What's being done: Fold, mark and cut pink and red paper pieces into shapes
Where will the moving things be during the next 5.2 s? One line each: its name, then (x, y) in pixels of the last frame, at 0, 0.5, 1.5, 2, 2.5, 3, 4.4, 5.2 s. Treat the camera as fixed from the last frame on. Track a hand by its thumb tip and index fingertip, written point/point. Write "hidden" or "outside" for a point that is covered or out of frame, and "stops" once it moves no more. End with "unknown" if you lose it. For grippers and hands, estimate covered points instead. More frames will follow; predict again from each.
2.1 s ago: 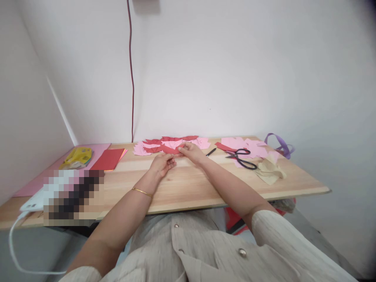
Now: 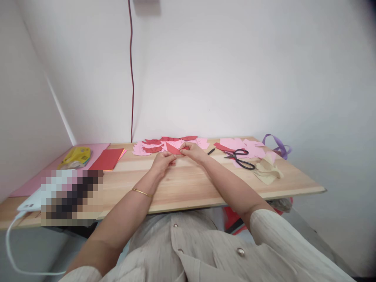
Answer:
folded red paper piece with two pointed tips: (173, 150) (172, 150) (173, 152) (174, 151) (174, 152) (174, 153) (179, 153) (180, 154)
right hand: (182, 152)/(180, 151) (180, 152)/(179, 151) (176, 154)/(179, 158) (177, 158)/(179, 160) (177, 160)/(181, 161) (178, 160)/(178, 162) (177, 157)/(175, 154) (177, 157)/(176, 154)

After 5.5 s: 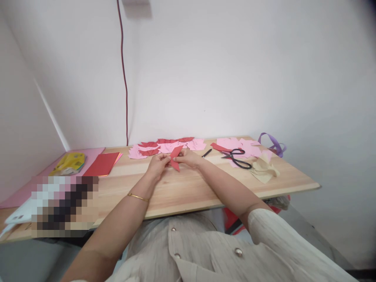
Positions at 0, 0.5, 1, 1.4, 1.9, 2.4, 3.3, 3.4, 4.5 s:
folded red paper piece with two pointed tips: (175, 158) (173, 161) (172, 162) (174, 162) (175, 163) (176, 163) (178, 163) (179, 163) (173, 150)
left hand: (173, 157)/(173, 158) (172, 158)/(169, 159) (169, 158)/(165, 159) (172, 155)/(169, 159) (174, 156)/(171, 160) stops

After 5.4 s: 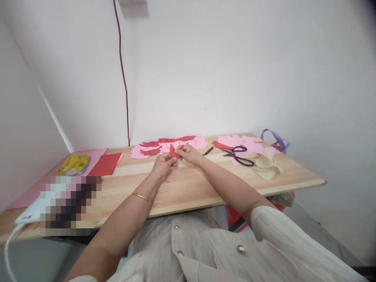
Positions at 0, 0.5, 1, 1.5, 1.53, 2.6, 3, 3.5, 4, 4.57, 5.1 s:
left hand: (179, 158)/(176, 159) (178, 158)/(175, 159) (176, 155)/(172, 157) (176, 156)/(174, 155) (176, 156)/(174, 155) (174, 152)/(174, 156) (175, 157)/(173, 161) stops

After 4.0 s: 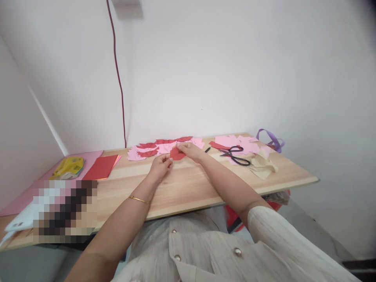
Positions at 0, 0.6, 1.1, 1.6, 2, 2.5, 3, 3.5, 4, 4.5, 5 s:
folded red paper piece with two pointed tips: (176, 154) (171, 152) (171, 154) (171, 155) (174, 155) (179, 153) (170, 151) stops
right hand: (176, 146)/(175, 153) (173, 158)/(174, 158) (171, 158)/(173, 159) (173, 159)/(175, 159) (174, 161)/(174, 159) (177, 159)/(175, 157) (175, 152)/(174, 151) (172, 156)/(174, 157) (173, 157)/(174, 158) (173, 154)/(175, 157) (174, 149)/(176, 152)

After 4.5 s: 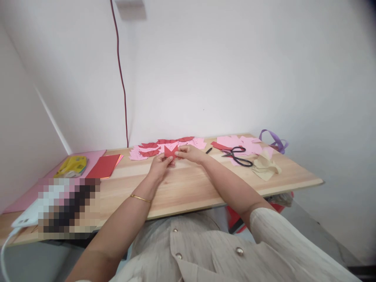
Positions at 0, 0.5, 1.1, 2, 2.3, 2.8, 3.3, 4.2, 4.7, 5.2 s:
right hand: (174, 154)/(176, 157) (176, 149)/(178, 153) (174, 156)/(177, 157) (175, 150)/(175, 148) (175, 154)/(177, 151) (177, 147)/(177, 143) (175, 155)/(177, 154) (175, 156)/(175, 156) (174, 156)/(175, 157) (179, 159)/(175, 149)

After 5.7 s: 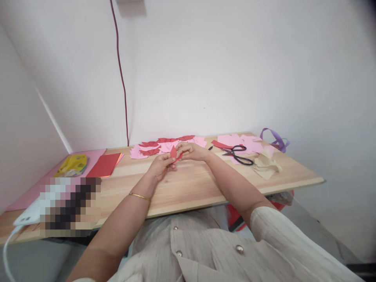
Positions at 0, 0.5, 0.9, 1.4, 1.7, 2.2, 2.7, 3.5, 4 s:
left hand: (177, 159)/(175, 160) (179, 158)/(176, 160) (178, 159)/(175, 160) (176, 157)/(173, 154) (175, 156)/(171, 157) (175, 155)/(172, 157) (175, 155)/(173, 156) (175, 154)/(174, 155) (172, 152)/(172, 156)
right hand: (179, 160)/(177, 159) (179, 158)/(179, 155) (178, 157)/(179, 155) (178, 154)/(178, 152) (178, 155)/(178, 154) (175, 155)/(176, 156) stops

